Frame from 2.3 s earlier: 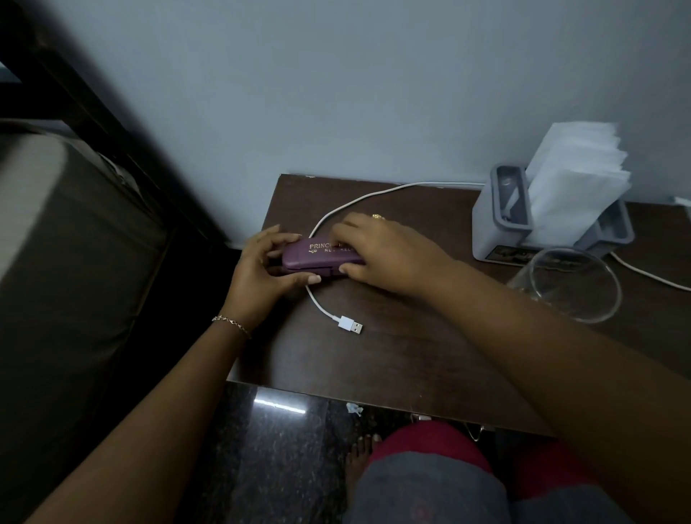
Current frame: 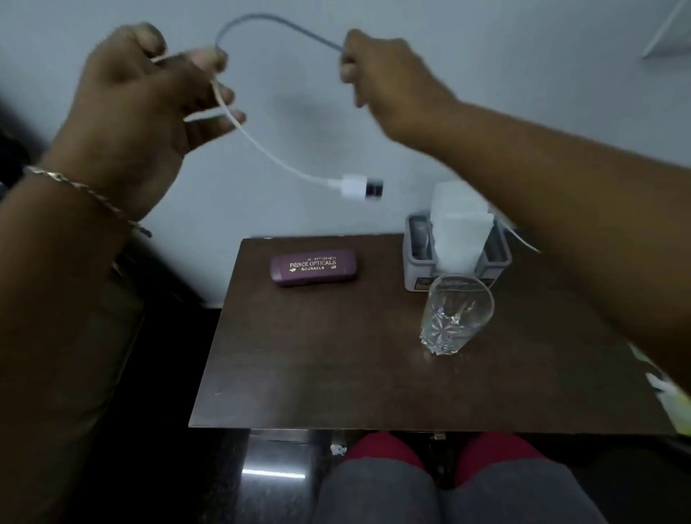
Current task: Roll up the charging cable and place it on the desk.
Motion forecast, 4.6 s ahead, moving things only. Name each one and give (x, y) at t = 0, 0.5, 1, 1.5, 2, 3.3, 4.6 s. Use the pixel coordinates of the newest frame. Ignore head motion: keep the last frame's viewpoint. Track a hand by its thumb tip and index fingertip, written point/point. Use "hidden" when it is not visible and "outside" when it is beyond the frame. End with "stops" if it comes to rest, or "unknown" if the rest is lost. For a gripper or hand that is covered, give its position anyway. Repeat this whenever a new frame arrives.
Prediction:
white USB charging cable: hidden hidden hidden (284, 319) (305, 332) (348, 406) (433, 413)

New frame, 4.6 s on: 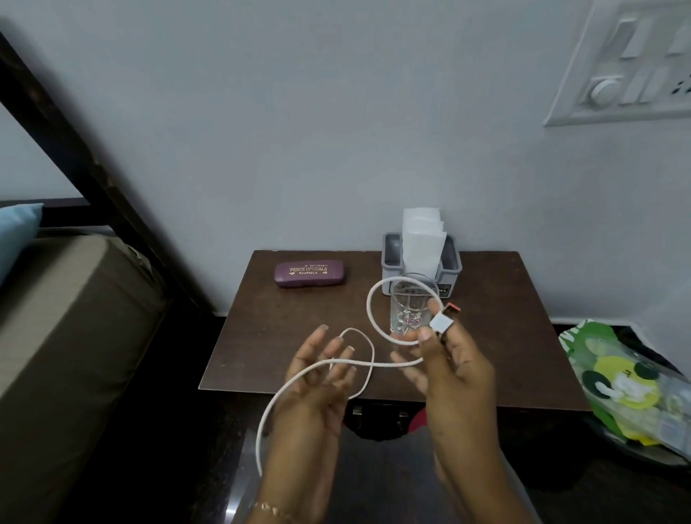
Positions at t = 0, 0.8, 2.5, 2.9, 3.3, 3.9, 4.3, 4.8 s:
white USB charging cable: (373, 351) (368, 352) (368, 363) (355, 342) (357, 323) (380, 297) (349, 328) (328, 358)
left hand: (348, 374)/(332, 332) (358, 345)/(367, 317) (356, 366)/(338, 379) (373, 320)/(347, 338) (368, 281)/(363, 292) (335, 325)/(367, 321) (317, 285)/(346, 280) (328, 314)/(313, 356)
right hand: (421, 328)/(407, 313) (405, 336)/(433, 284) (342, 380)/(351, 366) (356, 336)/(364, 341) (373, 309)/(352, 309) (407, 296)/(395, 282) (380, 329)/(366, 326) (329, 364)/(365, 272)

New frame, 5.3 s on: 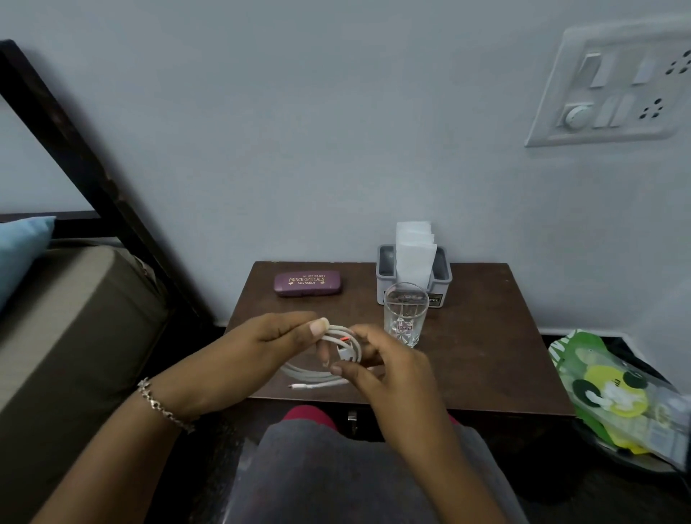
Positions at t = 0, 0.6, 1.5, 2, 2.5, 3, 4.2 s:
white USB charging cable: (324, 354) (360, 319) (336, 338) (334, 360) (340, 356) (328, 365) (313, 374)
left hand: (332, 316)/(335, 357) (300, 282)/(317, 293) (304, 296)/(336, 296) (312, 305)/(331, 310) (314, 308)/(332, 343) (317, 343)/(324, 311) (245, 334)/(248, 310)
right hand: (328, 363)/(333, 336) (380, 318)/(363, 314) (357, 338)/(343, 330) (357, 348)/(348, 320) (365, 342)/(353, 324) (354, 351)/(338, 352) (341, 358)/(329, 369)

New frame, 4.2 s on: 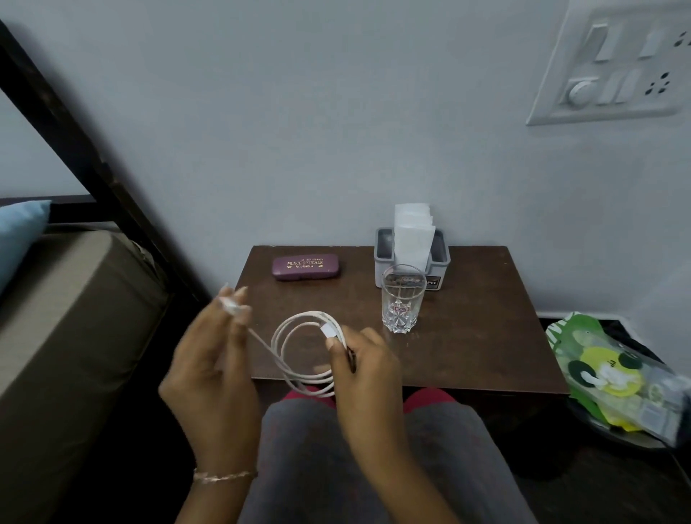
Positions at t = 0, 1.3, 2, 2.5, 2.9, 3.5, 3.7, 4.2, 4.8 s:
white USB charging cable: (306, 350) (323, 364) (330, 367) (339, 371) (340, 373) (322, 363) (319, 368) (326, 354) (331, 357)
left hand: (236, 310)/(239, 287) (296, 336)/(323, 356) (312, 343)/(327, 328) (319, 352)/(332, 371) (319, 356)/(327, 371) (299, 339)/(313, 351) (300, 343)/(313, 355) (296, 322)/(314, 342) (304, 328)/(324, 341)
right hand: (334, 335)/(322, 346) (330, 336)/(323, 326) (352, 323)/(335, 316) (352, 331)/(343, 320) (348, 337)/(336, 327) (336, 355)/(339, 351) (343, 376)/(347, 365) (344, 343)/(335, 333) (350, 345)/(355, 306)

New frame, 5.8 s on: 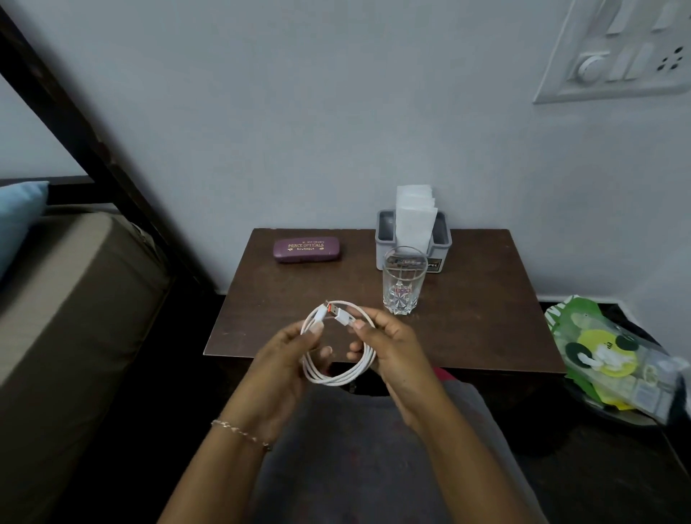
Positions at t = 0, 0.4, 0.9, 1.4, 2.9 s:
white USB charging cable: (338, 342) (328, 341) (303, 300) (299, 297) (298, 298)
left hand: (320, 323)/(326, 320) (309, 330)/(309, 322) (285, 301)/(282, 287) (284, 296)/(276, 282) (282, 247)/(271, 243)
right hand: (350, 323)/(339, 312) (344, 334)/(343, 319) (320, 300)/(319, 289) (315, 290)/(319, 279) (334, 261)/(345, 245)

